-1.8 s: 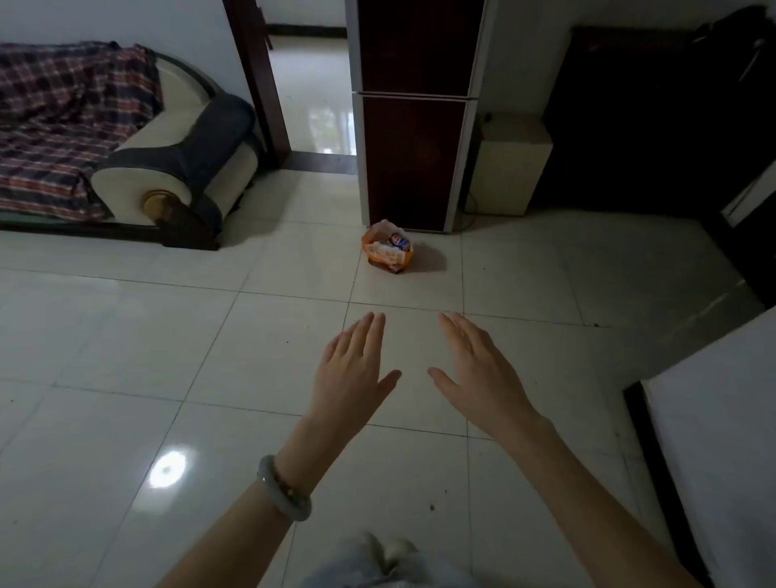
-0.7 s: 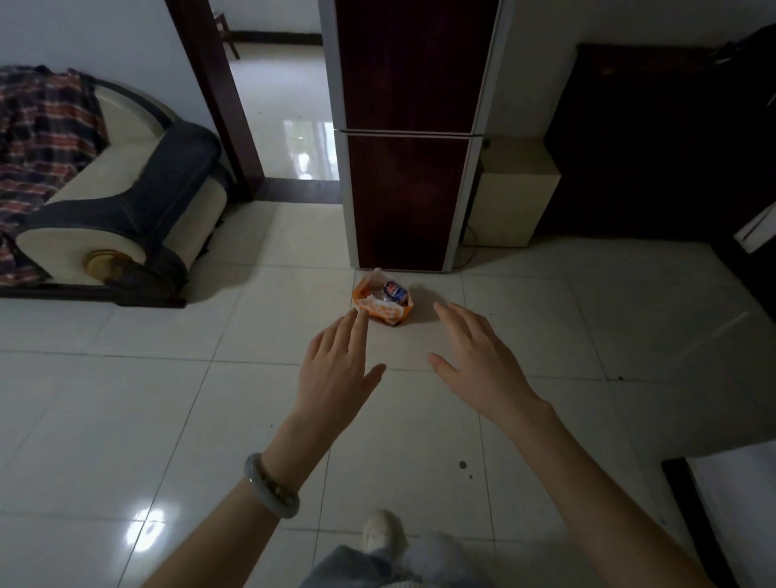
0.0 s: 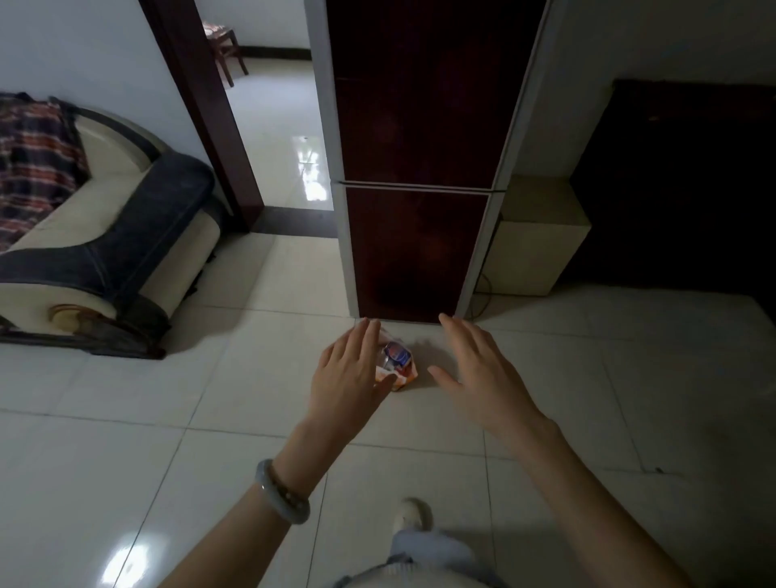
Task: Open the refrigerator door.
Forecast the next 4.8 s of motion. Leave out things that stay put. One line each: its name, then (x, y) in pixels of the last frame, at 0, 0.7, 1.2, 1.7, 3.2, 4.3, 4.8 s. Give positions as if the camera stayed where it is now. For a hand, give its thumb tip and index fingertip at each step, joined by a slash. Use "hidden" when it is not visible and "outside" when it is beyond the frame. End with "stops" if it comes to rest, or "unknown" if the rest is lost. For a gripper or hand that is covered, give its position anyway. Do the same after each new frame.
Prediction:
dark red upper refrigerator door: (427, 87) (427, 87) (427, 87) (427, 87) outside outside (483, 30)
left hand: (397, 377)/(370, 321) (382, 248)/(364, 211) (353, 200)/(342, 167) (350, 172)/(338, 138) (333, 33)/(310, 19) (349, 102)/(324, 42) (419, 149)/(405, 79)
right hand: (429, 362)/(442, 306) (401, 232)/(410, 198) (372, 181)/(384, 153) (371, 153)/(382, 126) (373, 42)/outside (370, 90)/(372, 29) (426, 141)/(445, 64)

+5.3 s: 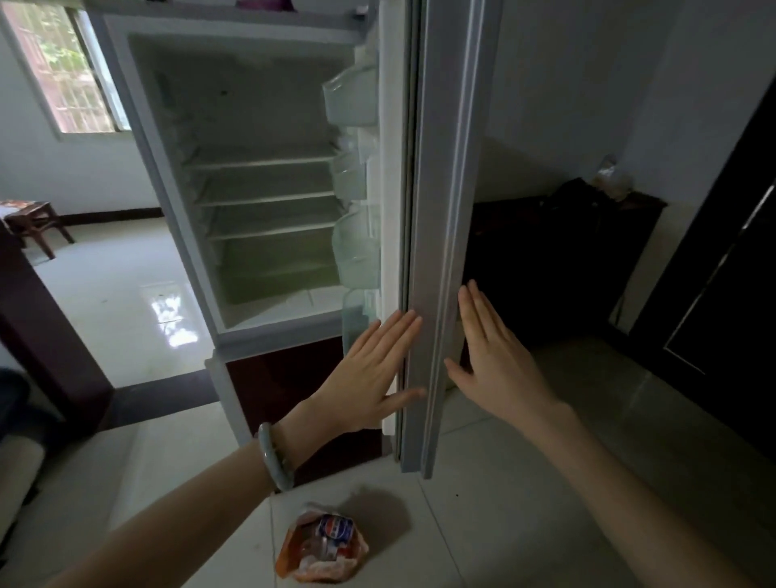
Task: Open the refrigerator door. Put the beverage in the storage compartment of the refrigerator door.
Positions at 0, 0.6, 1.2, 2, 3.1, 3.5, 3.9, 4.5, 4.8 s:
dark red upper refrigerator door: (418, 218) (448, 201) (460, 193) (483, 172) (483, 172) (483, 172) (483, 172) hidden hidden
left hand: (427, 385)/(418, 316) (420, 307)/(410, 255) (449, 280)/(458, 240) (504, 253)/(512, 216) (506, 253)/(510, 218) (382, 312)/(377, 282) (297, 408)/(287, 375) (289, 513)/(276, 491) (289, 540)/(276, 521)
right hand: (439, 357)/(467, 283) (476, 340)/(478, 286) (490, 303)/(500, 254) (548, 261)/(555, 219) (526, 255)/(533, 215) (410, 319)/(404, 284) (327, 401)/(319, 367) (338, 494)/(326, 468) (338, 517)/(327, 496)

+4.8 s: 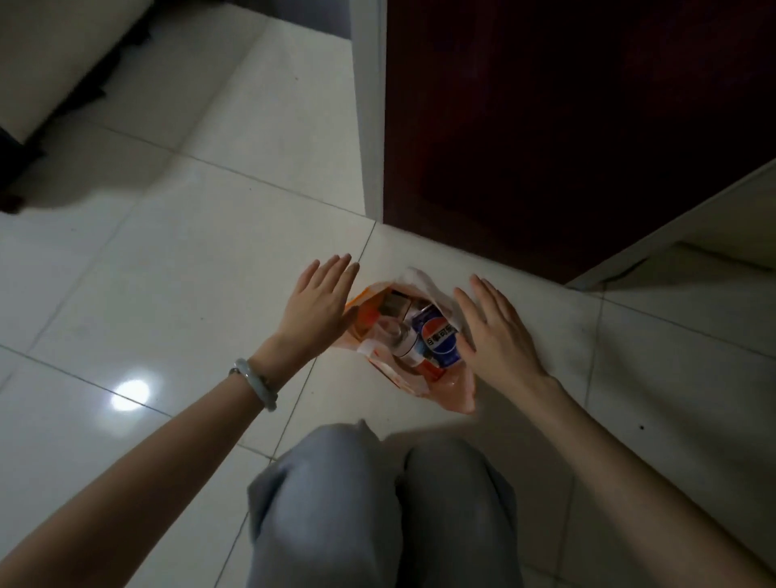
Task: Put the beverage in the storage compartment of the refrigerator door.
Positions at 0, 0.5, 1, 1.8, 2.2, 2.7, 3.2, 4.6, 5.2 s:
blue Pepsi can: (438, 335) (438, 335) (449, 340) (437, 338) (389, 329) (333, 347) (320, 355) hidden hidden
red-capped water bottle: (416, 356) (416, 356) (416, 356) (416, 356) (416, 356) (406, 337) (403, 336) hidden hidden
left hand: (359, 308)/(354, 263) (398, 358)/(417, 327) (418, 359)/(451, 315) (420, 346)/(435, 305) (383, 349)/(371, 304) (328, 368)/(312, 323) (313, 376)/(299, 330) unknown
right hand: (460, 339)/(463, 291) (464, 345)/(462, 316) (501, 380)/(503, 345) (510, 390)/(510, 355) (458, 368)/(452, 342) (399, 354)/(401, 335) (385, 350)/(405, 315) unknown

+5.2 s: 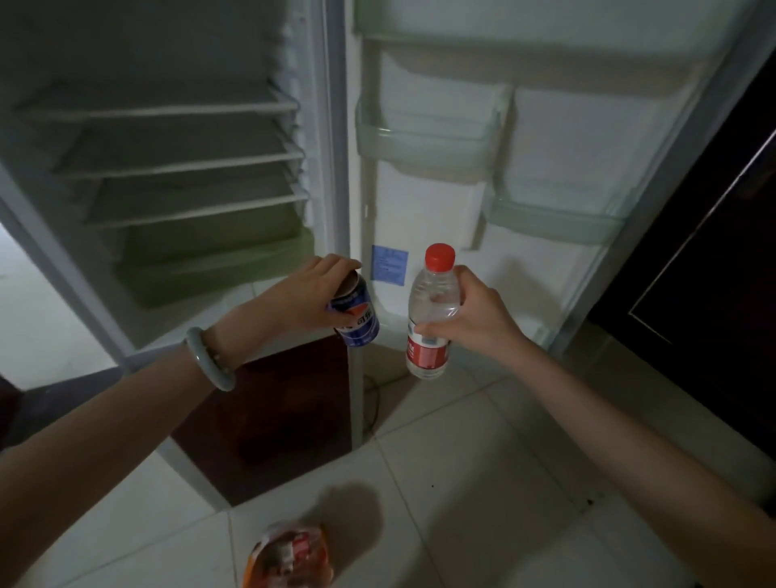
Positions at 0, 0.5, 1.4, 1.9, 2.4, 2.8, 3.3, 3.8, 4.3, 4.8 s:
blue Pepsi can: (353, 310) (338, 299) (361, 296) (434, 249) (542, 154) (544, 157) (525, 183) (523, 181) (519, 178) (517, 178)
red-capped water bottle: (433, 313) (391, 272) (382, 286) stops
left hand: (361, 313)/(360, 263) (349, 296)/(347, 258) (370, 296)/(368, 258) (446, 247)/(453, 192) (559, 145)/(567, 75) (562, 150)/(567, 103) (553, 179)/(544, 137) (548, 171)/(548, 132) (545, 165)/(545, 127) (538, 149)/(539, 134)
right hand: (419, 328)/(432, 283) (380, 284)/(391, 252) (395, 280)/(399, 257) (465, 316)/(474, 269) (540, 313)/(565, 250) (581, 326)/(599, 267) (593, 333)/(603, 285) (583, 332)/(589, 287) (582, 331)/(585, 289) (574, 331)/(575, 291)

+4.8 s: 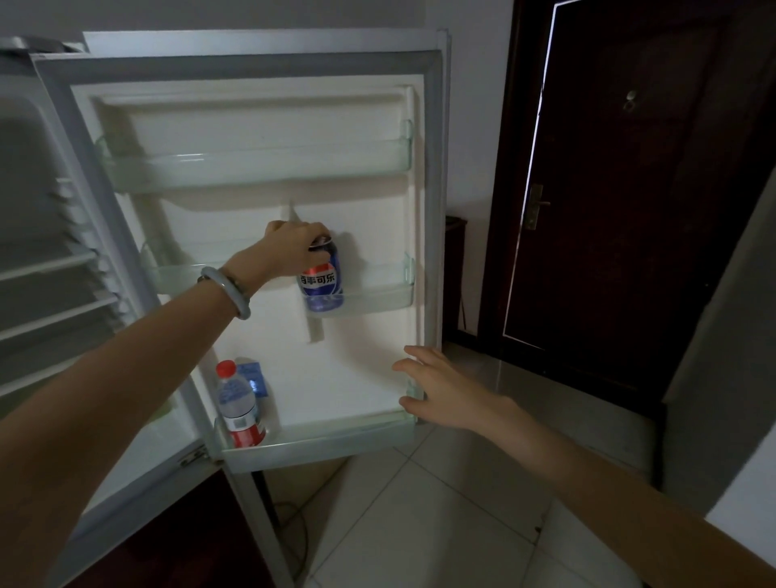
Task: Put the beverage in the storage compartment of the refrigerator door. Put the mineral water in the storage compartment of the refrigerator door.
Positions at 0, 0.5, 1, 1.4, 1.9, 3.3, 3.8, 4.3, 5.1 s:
left hand: (324, 249)/(324, 237) (317, 260)/(327, 230) (321, 257)/(329, 231) (322, 302)/(316, 250) (187, 537)/(176, 462) outside outside outside outside
right hand: (399, 394)/(393, 357) (397, 395)/(389, 359) (398, 394)/(389, 363) (373, 399)/(364, 354) (249, 504)/(225, 450) outside outside outside outside

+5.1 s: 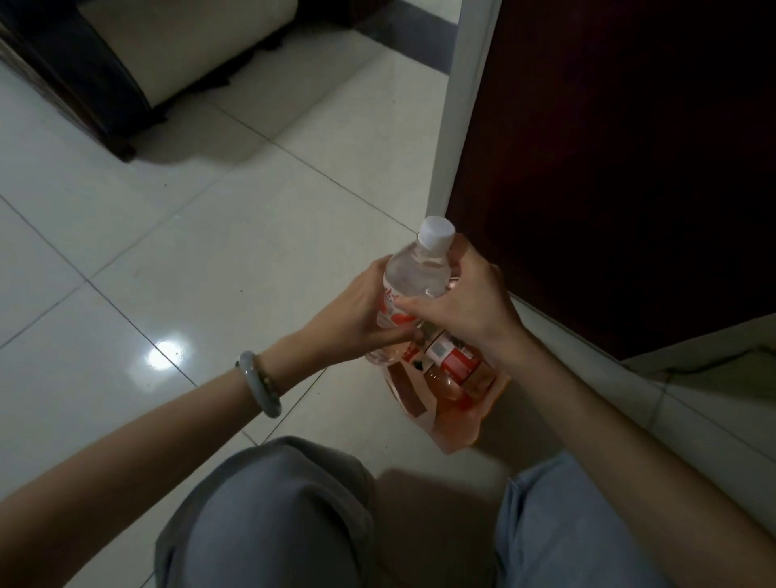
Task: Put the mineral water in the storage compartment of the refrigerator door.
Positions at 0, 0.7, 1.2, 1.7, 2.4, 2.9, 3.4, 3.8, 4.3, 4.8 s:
white-capped clear bottle: (409, 291) (333, 296) (330, 321) (318, 321) hidden hidden hidden hidden hidden hidden
red-capped water bottle: (456, 361) (437, 336) (436, 337) (435, 344) hidden hidden hidden hidden hidden hidden
left hand: (428, 328)/(413, 256) (352, 321)/(324, 268) (346, 349)/(322, 299) (337, 345)/(312, 295) unknown
right hand: (393, 301)/(421, 241) (417, 352)/(426, 333) (407, 357)/(435, 321) (419, 367)/(431, 318) unknown

